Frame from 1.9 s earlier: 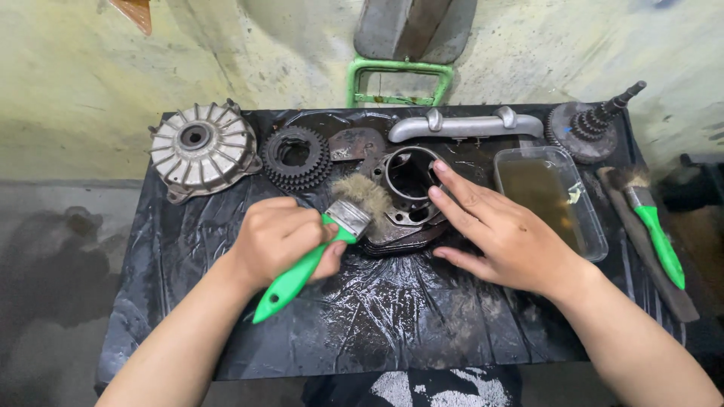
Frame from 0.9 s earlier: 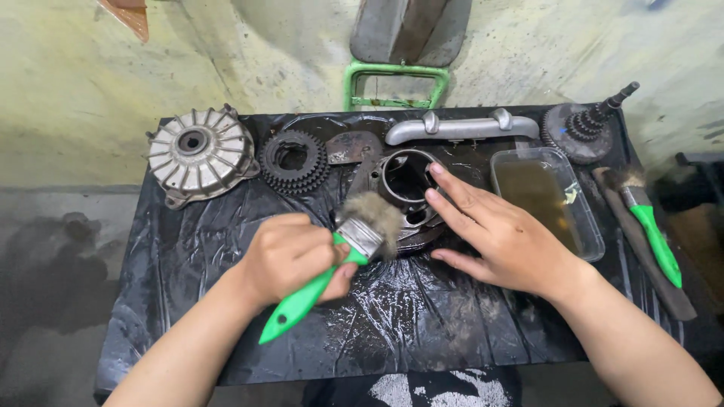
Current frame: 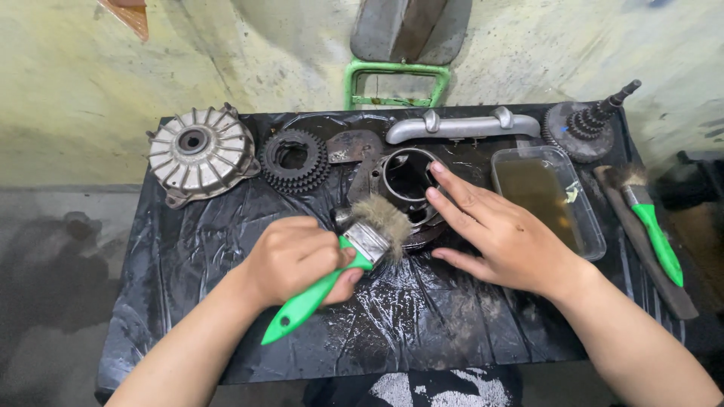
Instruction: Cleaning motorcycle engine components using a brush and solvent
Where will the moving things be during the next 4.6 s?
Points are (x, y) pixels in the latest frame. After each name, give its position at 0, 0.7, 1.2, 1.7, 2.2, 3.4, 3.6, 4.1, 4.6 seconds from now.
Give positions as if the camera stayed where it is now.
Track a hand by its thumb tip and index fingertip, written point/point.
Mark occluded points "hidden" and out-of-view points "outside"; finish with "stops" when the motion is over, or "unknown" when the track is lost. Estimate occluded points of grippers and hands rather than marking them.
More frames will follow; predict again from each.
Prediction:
green-handled paintbrush: (329, 275) (310, 252) (312, 252) (320, 260) (321, 259) (316, 257) (332, 274) stops
left hand: (359, 267)/(329, 266) (336, 232)/(310, 240) (338, 235)/(312, 241) (344, 245)/(321, 248) (345, 245)/(319, 252) (343, 239)/(317, 246) (361, 261)/(333, 265) (363, 265)/(332, 271) (366, 267)/(335, 269)

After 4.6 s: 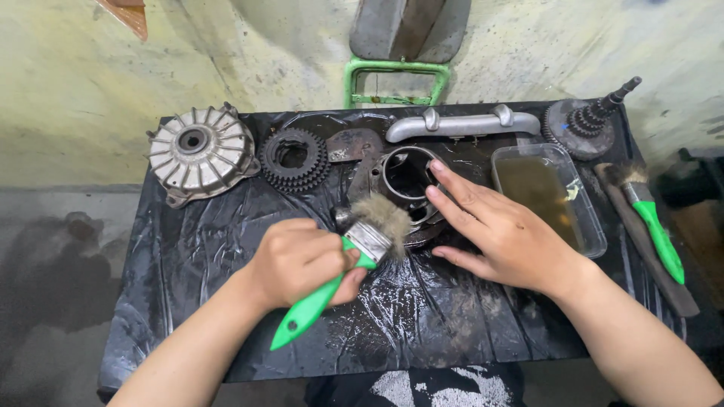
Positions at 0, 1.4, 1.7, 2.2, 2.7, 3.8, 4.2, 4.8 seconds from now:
green-handled paintbrush: (333, 278) (329, 273) (319, 261) (319, 259) (324, 265) (328, 275) (332, 281) (321, 268)
left hand: (364, 267)/(333, 269) (358, 262)/(331, 263) (346, 243)/(313, 254) (345, 242)/(316, 250) (350, 247)/(323, 254) (359, 261)/(331, 265) (365, 271)/(331, 273) (352, 253)/(328, 258)

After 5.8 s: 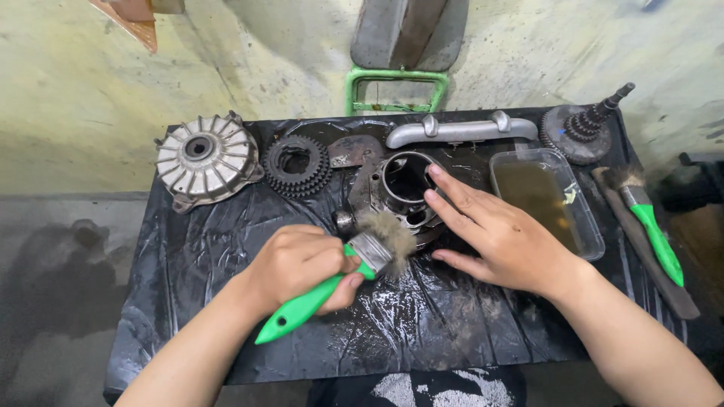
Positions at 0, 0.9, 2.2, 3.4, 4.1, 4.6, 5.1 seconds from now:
green-handled paintbrush: (330, 282) (322, 273) (321, 267) (325, 269) (327, 274) (325, 267) (329, 273)
left hand: (359, 270)/(335, 274) (351, 259)/(326, 263) (351, 255)/(337, 256) (355, 258)/(343, 260) (358, 267)/(345, 265) (355, 257)/(340, 256) (360, 265)/(344, 261)

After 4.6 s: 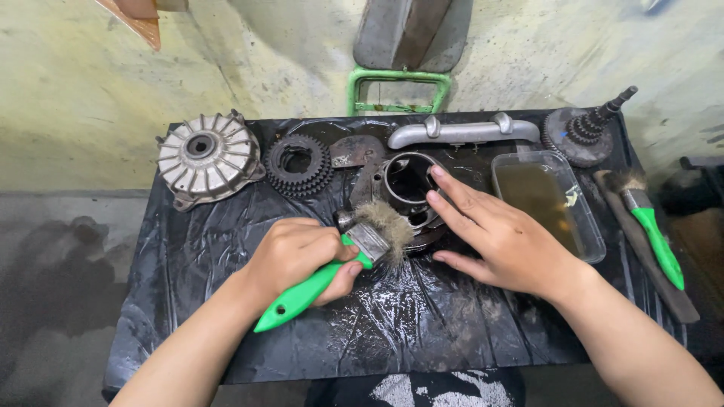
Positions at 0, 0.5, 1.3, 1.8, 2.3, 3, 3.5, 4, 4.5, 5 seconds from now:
green-handled paintbrush: (328, 270) (332, 276) (333, 283) (325, 272) (335, 283) (323, 264) (321, 260) (319, 261) (321, 270) (323, 273)
left hand: (357, 260)/(343, 259) (363, 269)/(347, 265) (366, 276)/(350, 272) (355, 257)/(336, 263) (365, 273)/(351, 270) (353, 250)/(345, 244) (349, 246)/(336, 244) (348, 249)/(331, 246) (350, 254)/(327, 254) (352, 257)/(327, 258)

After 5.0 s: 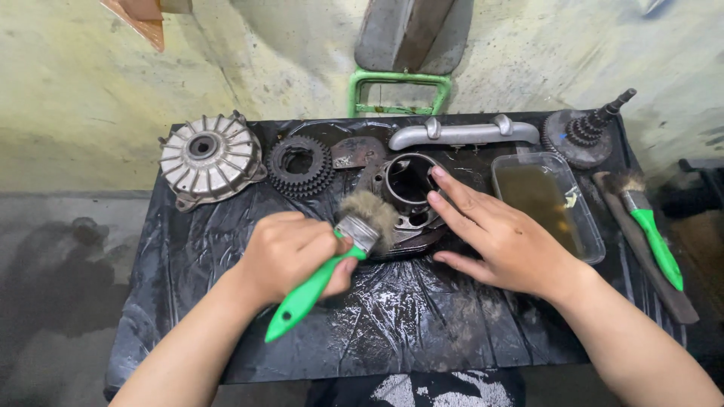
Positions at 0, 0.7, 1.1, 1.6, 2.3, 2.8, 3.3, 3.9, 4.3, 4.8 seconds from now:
green-handled paintbrush: (324, 269) (342, 290) (343, 291) (340, 291) (331, 278) (323, 270) (316, 256) (323, 261) (319, 258) (315, 258)
left hand: (352, 253)/(328, 255) (376, 285)/(350, 277) (377, 286)/(351, 279) (375, 282)/(352, 276) (363, 265)/(333, 268) (350, 251)/(320, 259) (341, 234)/(313, 245) (349, 240)/(322, 250) (342, 235)/(320, 245) (340, 236)/(313, 247)

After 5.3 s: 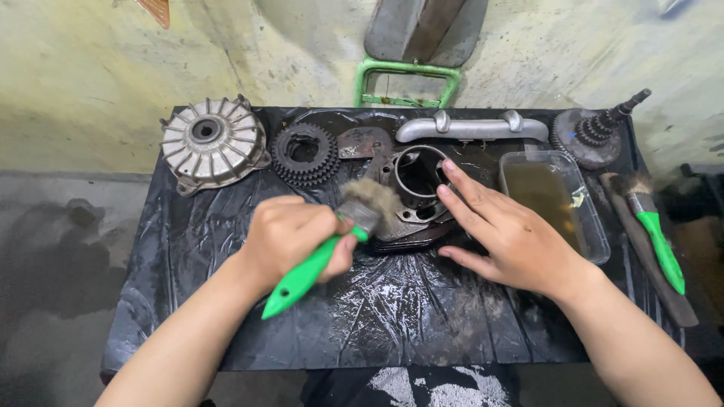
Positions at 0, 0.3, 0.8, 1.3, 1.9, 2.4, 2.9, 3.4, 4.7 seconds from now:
green-handled paintbrush: (322, 251) (348, 275) (347, 271) (343, 265) (349, 281) (348, 279) (348, 276) (343, 266) (324, 249)
left hand: (350, 232)/(333, 237) (379, 262)/(353, 263) (375, 255)/(346, 263) (371, 248)/(345, 256) (379, 270)/(359, 266) (379, 267)/(353, 269) (378, 264)/(354, 264) (374, 252)/(346, 260) (351, 231)/(338, 234)

